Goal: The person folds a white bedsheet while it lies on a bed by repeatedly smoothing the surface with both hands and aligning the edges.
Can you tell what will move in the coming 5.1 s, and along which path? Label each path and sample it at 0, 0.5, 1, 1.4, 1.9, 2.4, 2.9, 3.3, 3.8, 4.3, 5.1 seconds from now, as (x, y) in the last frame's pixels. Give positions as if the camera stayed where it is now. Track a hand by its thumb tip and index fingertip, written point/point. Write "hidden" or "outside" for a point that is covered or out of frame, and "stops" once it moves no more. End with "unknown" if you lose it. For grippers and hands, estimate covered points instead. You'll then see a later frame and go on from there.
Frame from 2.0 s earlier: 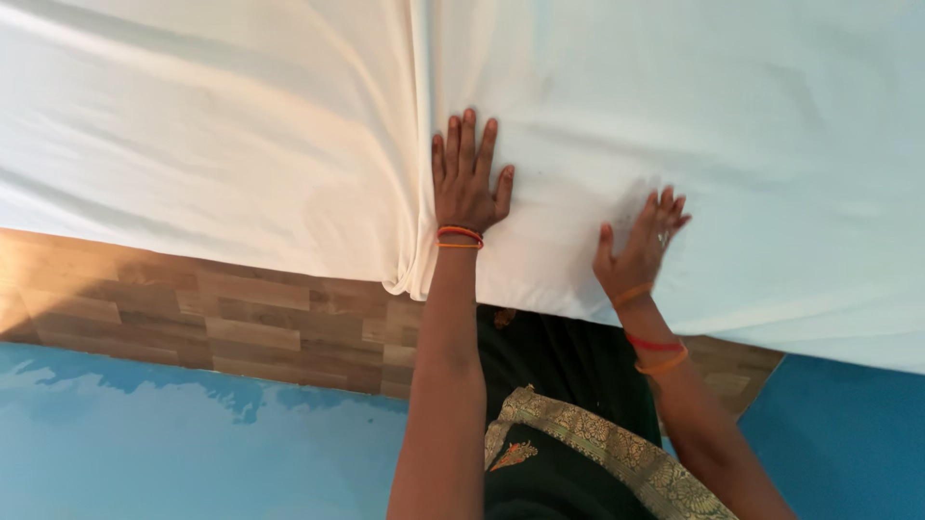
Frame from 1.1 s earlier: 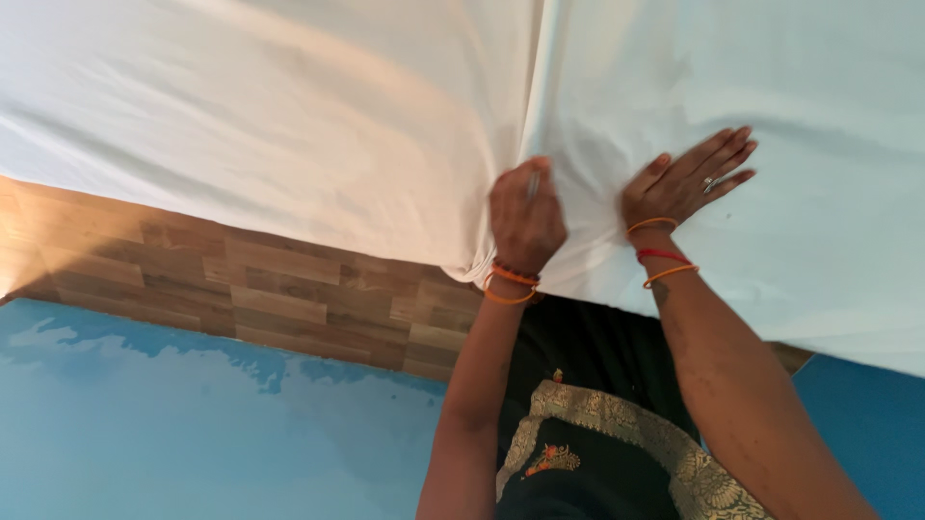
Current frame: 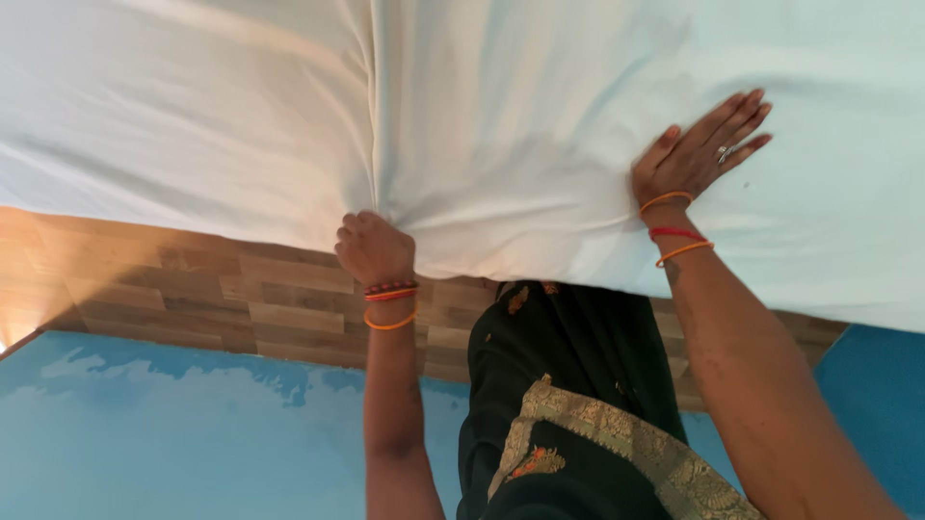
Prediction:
white bedsheet: (484, 137) (532, 93) (540, 3) outside (496, 44) (474, 121) (383, 128) (367, 135) (371, 135) (371, 125) (333, 87)
left hand: (385, 229)/(370, 222) (537, 85)/(517, 15) (469, 31)/outside (470, 27)/outside (467, 31)/outside (470, 30)/outside (355, 244)/(353, 219) (367, 258)/(368, 241) (283, 241)/(277, 235) (436, 236)/(435, 193) (300, 130)/(265, 82)
right hand: (678, 120)/(744, 91) (683, 123)/(751, 94) (678, 133)/(743, 104) (677, 130)/(743, 103) (661, 138)/(728, 105) (463, 228)/(491, 173) (467, 230)/(493, 178) (461, 246)/(486, 192) (450, 263)/(464, 207) (448, 264)/(446, 226) (420, 104)/(460, 59)

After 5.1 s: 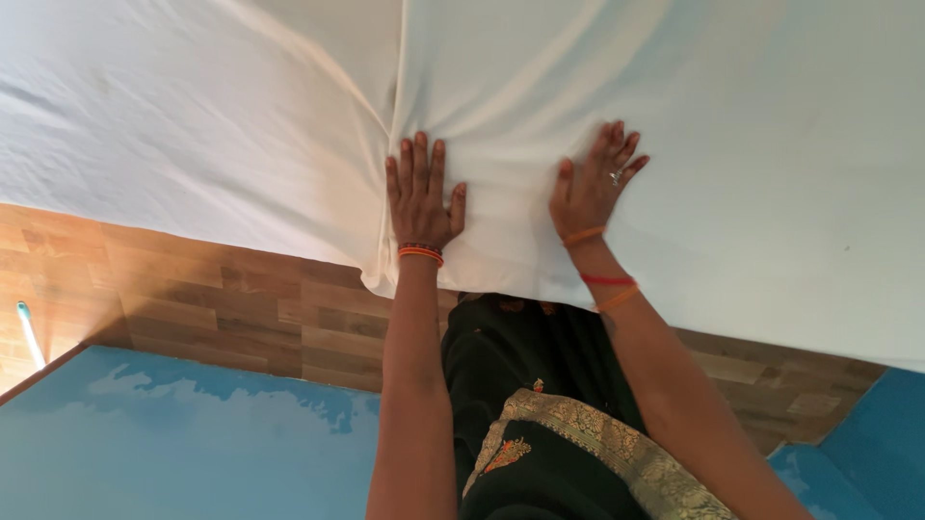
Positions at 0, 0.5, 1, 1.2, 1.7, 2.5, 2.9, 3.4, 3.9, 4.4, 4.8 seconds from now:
white bedsheet: (491, 144) (440, 116) (374, 117) (380, 128) (394, 148) (420, 56) (417, 14) outside (373, 24) (387, 58) (376, 78)
left hand: (458, 181)/(437, 139) (454, 181)/(430, 140) (362, 197)/(343, 174) (366, 204)/(353, 188) (343, 206)/(335, 211) (375, 58)/(344, 2) (375, 61)/(346, 6) (379, 66)/(347, 8) (378, 61)/(346, 2) (379, 64)/(346, 5) (366, 93)/(342, 33)
right hand: (562, 162)/(609, 127) (546, 146)/(602, 114) (550, 143)/(603, 115) (551, 145)/(603, 116) (549, 142)/(603, 116) (548, 146)/(605, 119) (549, 151)/(604, 124) (445, 203)/(489, 166) (434, 207)/(470, 169) stops

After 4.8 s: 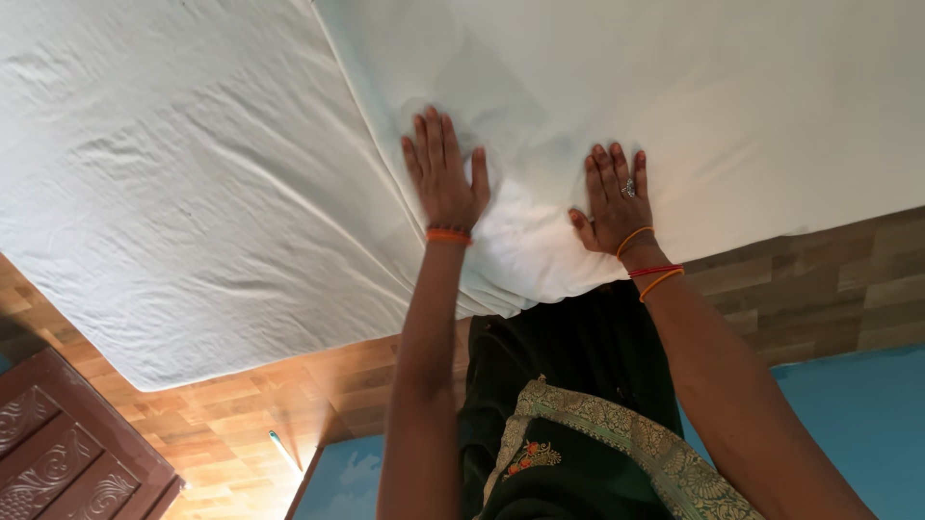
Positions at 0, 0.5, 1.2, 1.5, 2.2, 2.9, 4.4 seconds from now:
white bedsheet: (477, 130) (420, 159) (429, 183) (433, 219) (367, 245) (382, 222) (312, 218)
left hand: (479, 148)/(441, 111) (443, 227)/(416, 192) (442, 226)/(414, 191) (442, 246)/(409, 214) (441, 332)/(440, 322) (393, 346)/(392, 341) (371, 237)/(345, 210)
right hand: (575, 208)/(593, 157) (579, 206)/(599, 154) (456, 267)/(456, 228) (529, 261)/(529, 229) (529, 261)/(531, 226) (504, 256)/(536, 225) (420, 217)/(447, 184)

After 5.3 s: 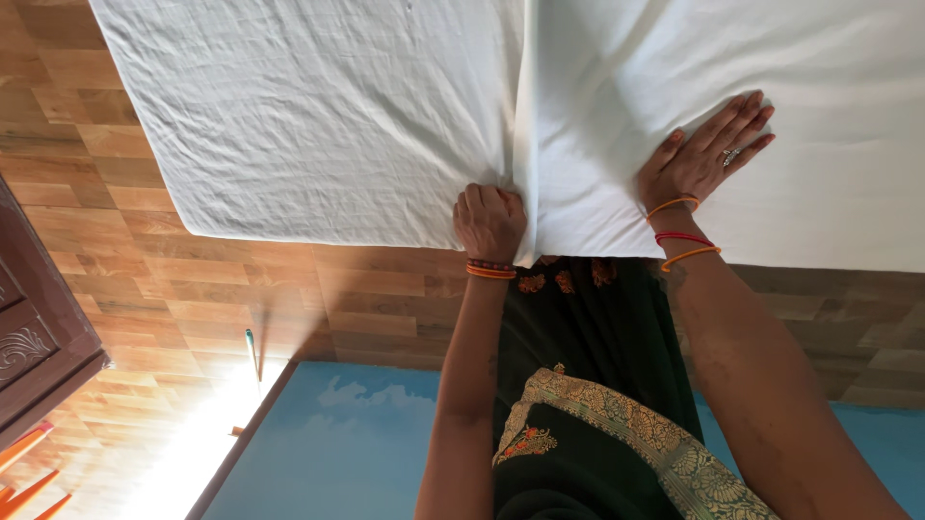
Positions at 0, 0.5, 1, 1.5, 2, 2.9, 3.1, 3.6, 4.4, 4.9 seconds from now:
white bedsheet: (528, 127) (516, 113) (524, 85) (553, 53) outside (473, 33) (463, 57) (421, 89) (424, 127) (427, 120)
left hand: (498, 192)/(496, 203) (457, 167)/(439, 144) (487, 86)/(464, 26) (470, 74)/(452, 20) (468, 85)/(448, 29) (471, 85)/(452, 30) (461, 95)/(447, 44) (398, 246)/(401, 229) (318, 251)/(315, 243) (370, 202)/(359, 161)
right hand: (678, 132)/(749, 99) (684, 128)/(749, 96) (683, 126)/(748, 98) (679, 128)/(750, 101) (678, 134)/(742, 106) (551, 157)/(609, 141) (557, 154)/(614, 137) (561, 156)/(616, 137) (524, 167)/(577, 147) (465, 190)/(511, 163)

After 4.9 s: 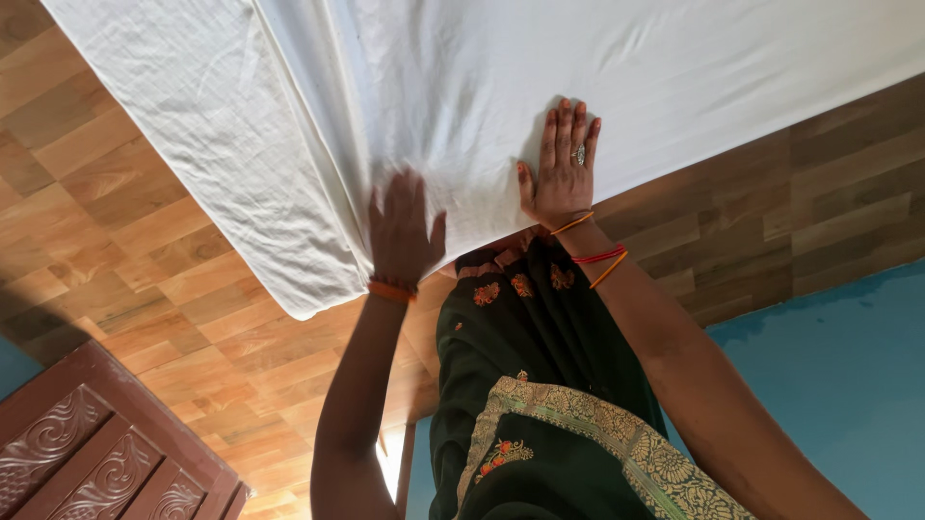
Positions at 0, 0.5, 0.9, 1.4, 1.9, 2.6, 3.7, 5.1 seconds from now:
white bedsheet: (462, 108) (462, 63) (485, 45) (479, 46) (418, 131) (409, 166) (397, 126) (350, 12)
left hand: (441, 211)/(417, 175) (401, 158)/(372, 120) (403, 160)/(373, 122) (406, 163)/(375, 125) (394, 169)/(367, 135) (345, 253)/(343, 255) (310, 142)/(277, 92) (275, 133)/(229, 80)
right hand: (523, 160)/(558, 110) (518, 157)/(551, 112) (440, 178)/(453, 124) (434, 175)/(454, 122) (435, 168)/(451, 116) (442, 167)/(451, 120) (439, 167)/(456, 118) (398, 206)/(436, 180)

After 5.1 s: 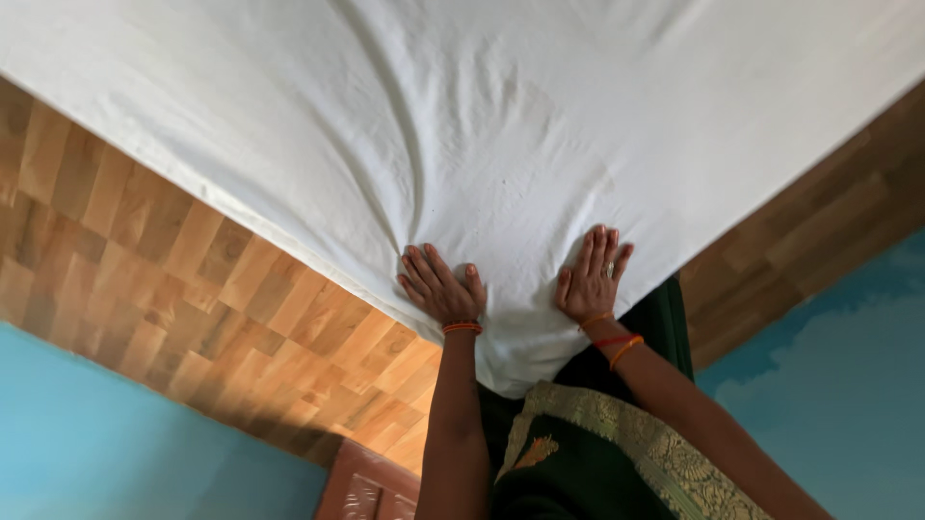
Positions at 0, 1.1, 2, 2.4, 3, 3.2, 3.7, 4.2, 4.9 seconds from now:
white bedsheet: (477, 144) (461, 182) (427, 247) (408, 265) (397, 261) (396, 258) (398, 242) (382, 246) (366, 195)
left hand: (467, 265)/(424, 245) (473, 258)/(426, 238) (472, 257)/(426, 240) (439, 339)/(434, 327) (428, 344)/(436, 338) (413, 351)/(415, 349) (411, 345)/(412, 344) (416, 291)/(412, 260) (348, 172)/(312, 120)
right hand: (568, 268)/(594, 234) (564, 262)/(594, 221) (514, 338)/(536, 316) (479, 408)/(477, 404) (483, 385)/(481, 378) (478, 389)/(474, 385) (453, 370)/(454, 370) (469, 308)/(505, 292) (468, 308)/(499, 295)

